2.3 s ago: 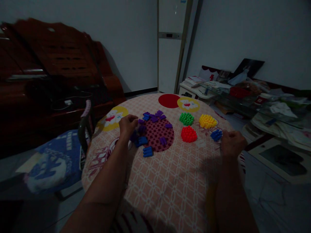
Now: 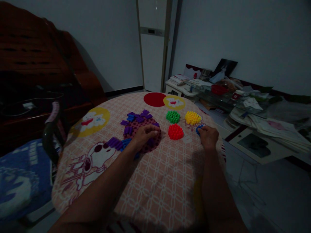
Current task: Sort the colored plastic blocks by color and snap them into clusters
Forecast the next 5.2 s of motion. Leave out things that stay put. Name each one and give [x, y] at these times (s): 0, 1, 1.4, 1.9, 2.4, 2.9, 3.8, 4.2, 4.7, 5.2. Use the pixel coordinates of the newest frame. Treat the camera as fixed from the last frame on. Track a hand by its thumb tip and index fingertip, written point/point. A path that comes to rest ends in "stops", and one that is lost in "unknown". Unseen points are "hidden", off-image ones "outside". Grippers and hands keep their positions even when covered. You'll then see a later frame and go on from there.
blue plastic block: [126, 142] [132, 140] [158, 138] [178, 126] [206, 131] [205, 131] [205, 133] hidden hidden hidden
blue plastic block: [131, 118] [131, 118] [131, 118] [131, 118] [131, 118] [131, 118] [144, 119] [151, 119] [171, 131] [177, 130]
left hand: [160, 133]/[159, 130] [135, 141]/[134, 137] [160, 132]/[158, 133] [161, 132]/[161, 130] [157, 131]/[158, 130] [157, 131]/[157, 130] unknown
right hand: [199, 129]/[199, 130] [191, 127]/[190, 128] [155, 143]/[156, 138] [180, 128]/[179, 129] [210, 132]/[209, 133] [207, 134]/[206, 133] [215, 131]/[211, 129] [192, 127]/[189, 124] [168, 133]/[166, 126] [179, 130]/[176, 129]

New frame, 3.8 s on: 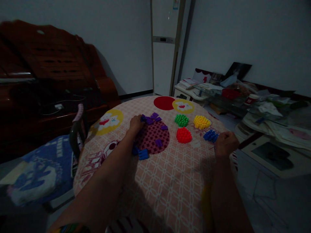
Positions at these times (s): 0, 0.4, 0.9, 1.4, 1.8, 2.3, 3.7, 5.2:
blue plastic block: [154, 121] [161, 122] [180, 134] [186, 133] [218, 135] [214, 144] [214, 141] hidden
right hand: [225, 136]/[221, 134] [201, 131]/[197, 128] [176, 136]/[175, 129] [187, 133]/[184, 132] [223, 135]/[223, 133] [219, 144]/[216, 142] [217, 140]/[217, 142] unknown

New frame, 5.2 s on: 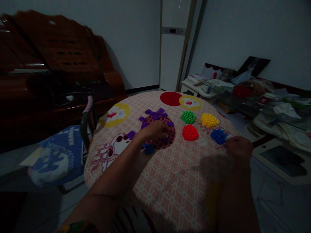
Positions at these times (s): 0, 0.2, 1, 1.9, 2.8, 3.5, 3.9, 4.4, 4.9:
blue plastic block: [142, 145] [142, 145] [177, 134] [226, 139] hidden hidden hidden hidden hidden
blue plastic block: [149, 150] [149, 150] [149, 150] [149, 150] [149, 150] [147, 147] [187, 151] [212, 154] [217, 139]
left hand: [166, 137]/[169, 137] [148, 141]/[151, 139] [178, 131]/[173, 131] [176, 130]/[173, 131] [141, 142]/[145, 139] [148, 146]/[150, 144] [187, 141]/[183, 142] [190, 148]/[188, 147] [183, 148]/[187, 148]

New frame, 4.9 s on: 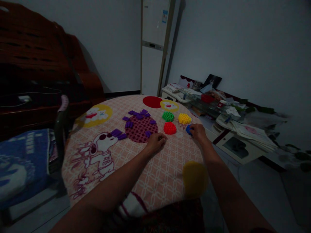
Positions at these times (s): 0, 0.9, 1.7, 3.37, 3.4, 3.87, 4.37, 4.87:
left hand: [165, 140]/[167, 140] [142, 112]/[139, 108] [151, 131]/[153, 127] [154, 133]/[155, 132] [154, 133]/[155, 132] [153, 133]/[155, 132] [138, 125]/[143, 122] [126, 125]/[130, 122]
right hand: [189, 128]/[189, 128] [177, 136]/[175, 139] [177, 136]/[175, 139] unknown

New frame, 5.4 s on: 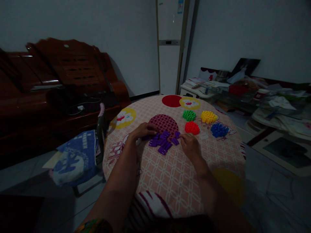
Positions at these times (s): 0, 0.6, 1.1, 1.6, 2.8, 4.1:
purple plastic block: [175, 140] [172, 140] [198, 138] [195, 140] [195, 142] hidden
purple plastic block: hidden [165, 127] [194, 140] [191, 138] [193, 141] [193, 141]
left hand: [156, 134]/[157, 132] [166, 130]/[167, 127] [191, 143]/[197, 143] [192, 144]/[194, 138] [187, 139]/[192, 132] [186, 137]/[180, 136]
right hand: [181, 138]/[177, 138] [176, 143]/[175, 142] [202, 138]/[201, 139] [198, 140]/[196, 139] [201, 143]/[197, 140] [189, 137]/[189, 132]

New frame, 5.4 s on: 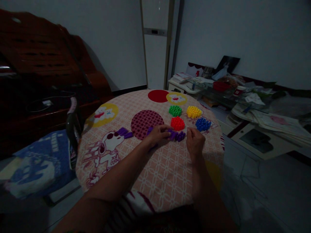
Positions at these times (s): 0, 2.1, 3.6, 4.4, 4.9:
purple plastic block: [123, 132] hidden [178, 136] hidden hidden
purple plastic block: hidden [151, 132] [151, 132] [151, 130] [170, 131]
right hand: [188, 130]/[185, 132] [193, 130]/[192, 133] stops

